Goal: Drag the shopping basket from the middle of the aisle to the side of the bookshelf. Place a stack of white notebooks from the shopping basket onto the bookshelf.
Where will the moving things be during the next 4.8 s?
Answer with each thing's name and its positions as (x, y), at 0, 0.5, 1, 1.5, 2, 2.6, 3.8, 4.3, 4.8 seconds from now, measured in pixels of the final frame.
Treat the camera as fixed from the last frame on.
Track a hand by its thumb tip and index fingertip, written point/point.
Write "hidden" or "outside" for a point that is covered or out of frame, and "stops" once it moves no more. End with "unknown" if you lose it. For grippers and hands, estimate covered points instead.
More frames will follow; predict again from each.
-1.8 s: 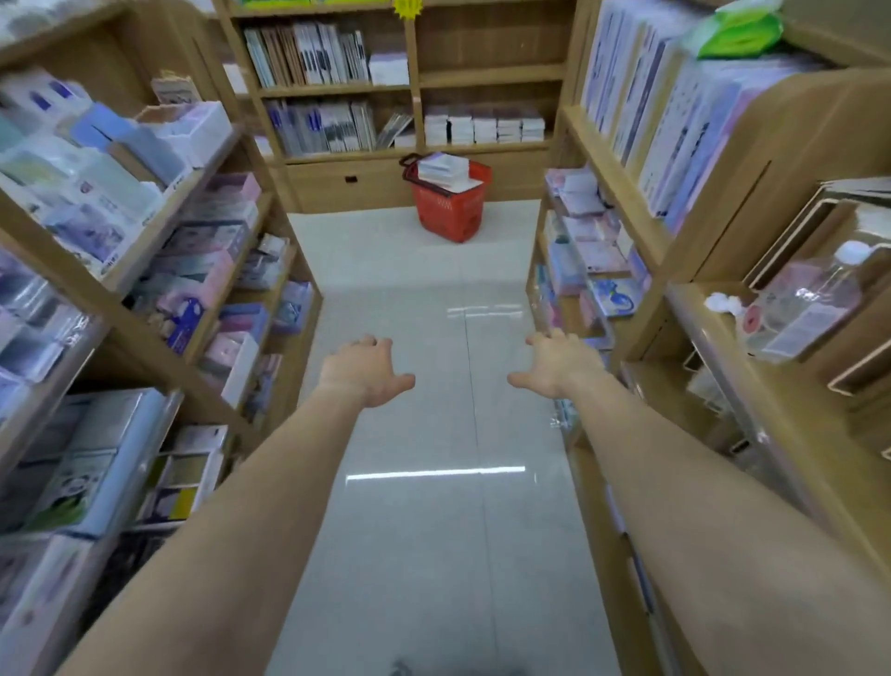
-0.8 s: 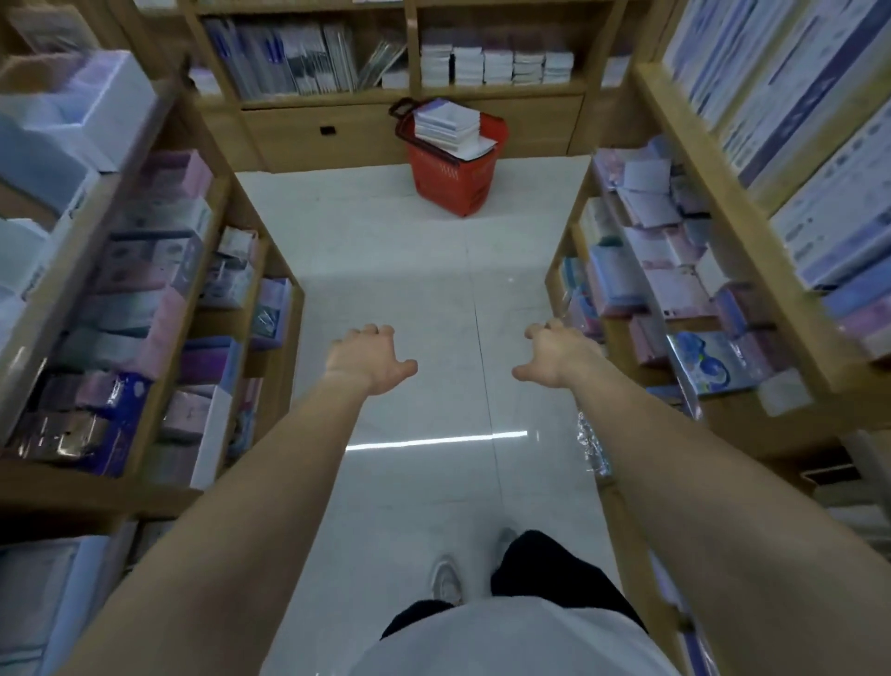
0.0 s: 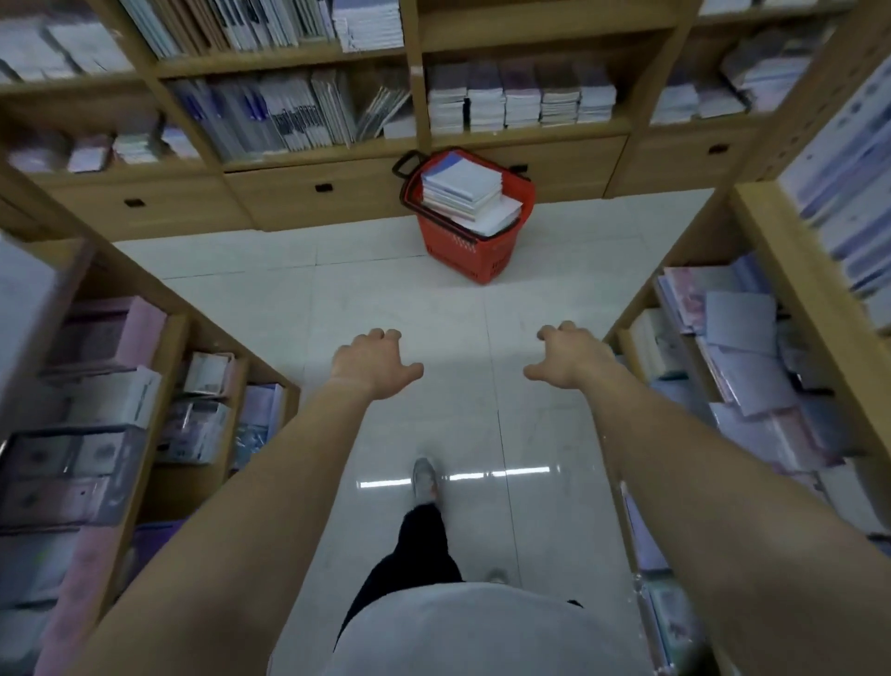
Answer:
left hand: (420, 364)/(393, 332) (428, 191)/(413, 176) (498, 100)/(478, 99) (537, 48)/(517, 60) (549, 32)/(526, 46) (578, 68)/(558, 93) (463, 178)/(453, 197) (485, 186)/(480, 202) (483, 181)/(474, 196)
right hand: (525, 372)/(545, 335) (511, 203)/(533, 189) (569, 102)/(584, 97) (600, 42)/(610, 37) (591, 20)/(585, 20) (583, 34)/(562, 39) (477, 173)/(472, 167) (479, 178)/(463, 171) (480, 177)/(475, 176)

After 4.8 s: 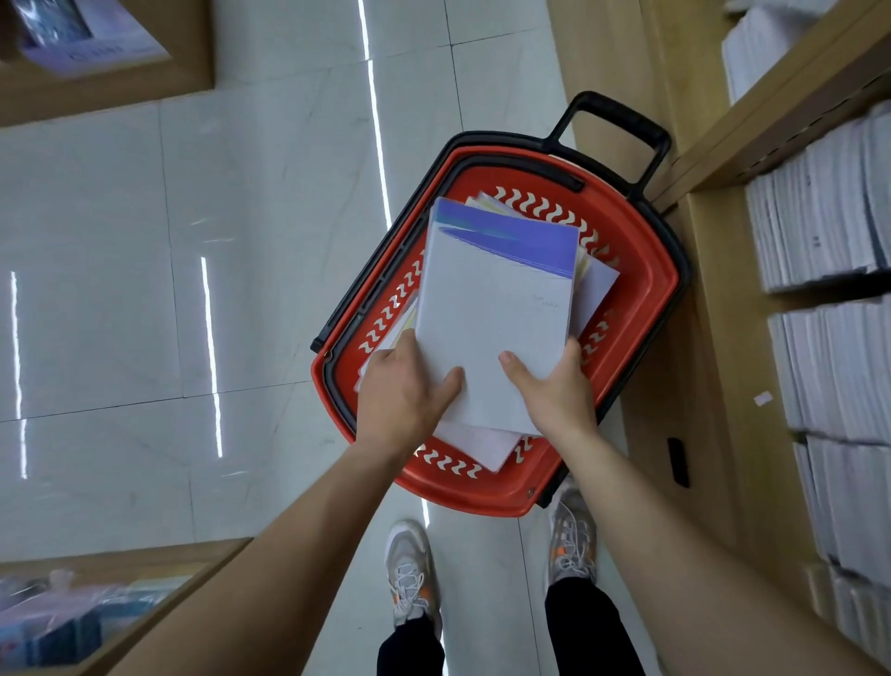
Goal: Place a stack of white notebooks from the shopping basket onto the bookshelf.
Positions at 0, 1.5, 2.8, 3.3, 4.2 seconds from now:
stack of white notebooks with blue band: (496, 315) (508, 341) hidden hidden hidden
left hand: (461, 364)/(421, 337) (479, 354)/(435, 315) unknown
right hand: (506, 354)/(547, 339) (541, 346)/(557, 333) unknown

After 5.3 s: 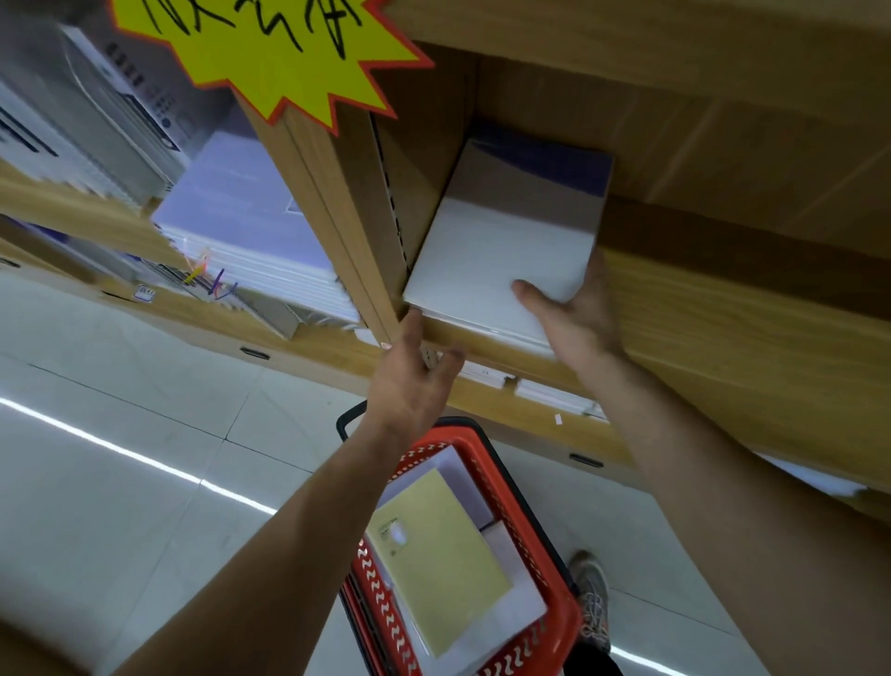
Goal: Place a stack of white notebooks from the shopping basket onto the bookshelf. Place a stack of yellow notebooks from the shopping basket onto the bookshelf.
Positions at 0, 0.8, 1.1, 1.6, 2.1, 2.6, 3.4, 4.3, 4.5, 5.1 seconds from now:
stack of white notebooks with blue band: (511, 234) (505, 226) (526, 217) stops
stack of yellow notebooks: (437, 560) (437, 560) (437, 560) (437, 560) (436, 547) (437, 547) (432, 553) (504, 484) (495, 514) (545, 348)
left hand: (463, 339)/(434, 314) (447, 333)/(429, 288) (380, 427)/(379, 393) (397, 612)/(379, 594) (419, 579)/(392, 574) (430, 574)/(393, 572) (410, 561)/(368, 541) (468, 500)/(409, 439) (455, 530)/(395, 461) (530, 343)/(454, 277)
right hand: (514, 283)/(564, 243) (478, 309)/(510, 243) (477, 354)/(502, 295) (451, 569)/(469, 524) (440, 556)/(464, 521) (436, 556)/(456, 530) (432, 556)/(453, 515) (535, 492)/(565, 419) (533, 531)/(566, 438) (575, 352)/(613, 317)

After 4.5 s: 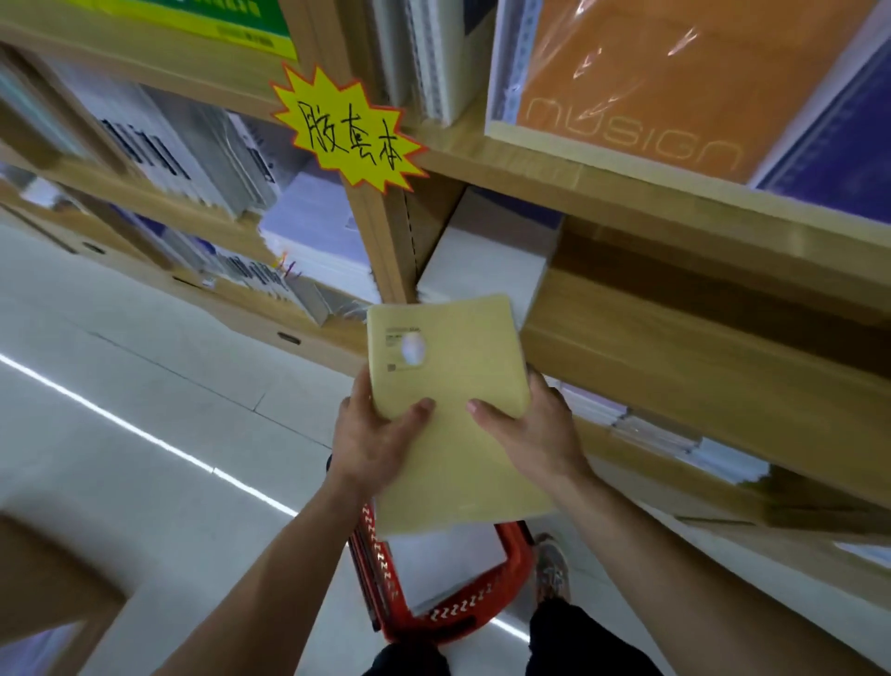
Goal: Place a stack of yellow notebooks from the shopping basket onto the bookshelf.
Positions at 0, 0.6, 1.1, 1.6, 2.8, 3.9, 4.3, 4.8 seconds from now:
stack of yellow notebooks: (454, 413) (497, 323) (498, 309) (503, 261) (493, 231) (502, 225) (497, 231) (499, 253)
left hand: (428, 403)/(399, 365) (479, 311)/(443, 273) (458, 344)/(444, 332) (445, 286)/(425, 284) (453, 309)/(425, 275) (403, 337)/(396, 313) (459, 336)/(429, 301) (436, 334)/(427, 307)
right hand: (468, 404)/(500, 372) (507, 320)/(538, 306) (512, 316)/(543, 304) (500, 296)/(541, 274) (480, 273)/(519, 237) (446, 286)/(463, 236) (487, 298)/(501, 252) (484, 302)/(499, 251)

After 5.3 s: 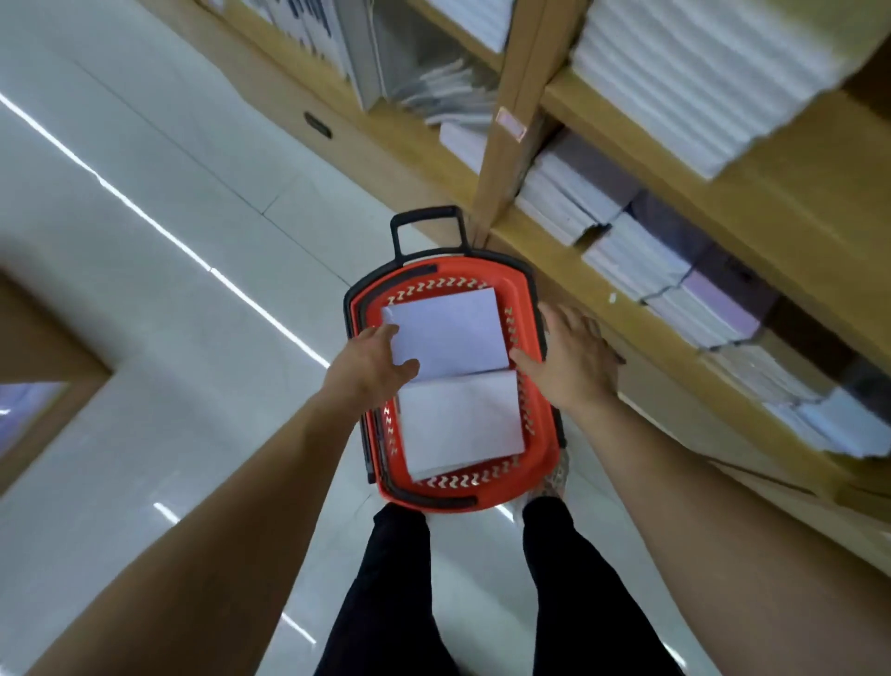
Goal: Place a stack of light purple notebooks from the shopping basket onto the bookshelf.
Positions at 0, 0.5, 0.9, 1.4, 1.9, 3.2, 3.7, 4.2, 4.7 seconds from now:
stack of light purple notebooks: (448, 336) (448, 336) (448, 336) (460, 321) (460, 319) (300, 294) (296, 295) (217, 336) hidden
left hand: (419, 361)/(397, 333) (426, 342)/(413, 305) (444, 327)/(429, 290) (445, 329)/(428, 290) (438, 329)/(430, 293) (334, 327)/(311, 307) (338, 322)/(313, 300) (335, 345)/(309, 319) (564, 438)/(523, 335)
right hand: (514, 349)/(545, 301) (466, 377)/(498, 354) (452, 380)/(492, 361) (452, 380)/(492, 360) (451, 380)/(492, 360) (373, 322)/(408, 303) (379, 314)/(399, 302) (392, 337)/(413, 312) (685, 449)/(707, 417)

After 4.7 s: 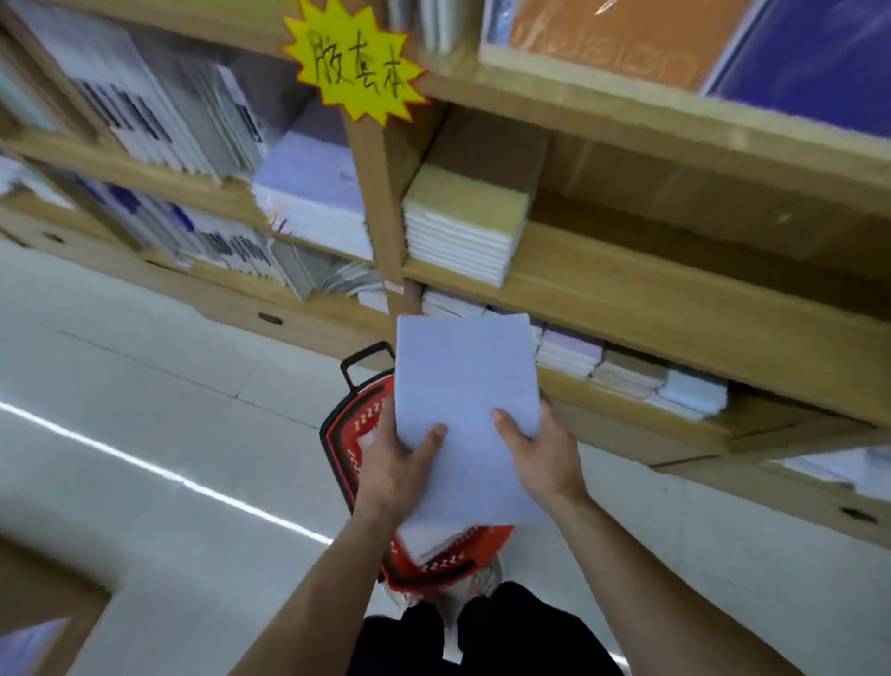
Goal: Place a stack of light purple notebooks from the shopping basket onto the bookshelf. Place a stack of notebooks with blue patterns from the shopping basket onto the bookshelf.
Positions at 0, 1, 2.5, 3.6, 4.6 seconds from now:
stack of light purple notebooks: (468, 417) (608, 264) (601, 245) (588, 238) hidden
left hand: (440, 424)/(410, 386) (589, 259)/(562, 248) (577, 257)/(558, 241) (566, 257)/(545, 233) (402, 438)/(395, 417)
right hand: (498, 410)/(510, 395) (633, 272)/(639, 264) (618, 268)/(644, 252) (599, 263)/(633, 242) (450, 440)/(485, 430)

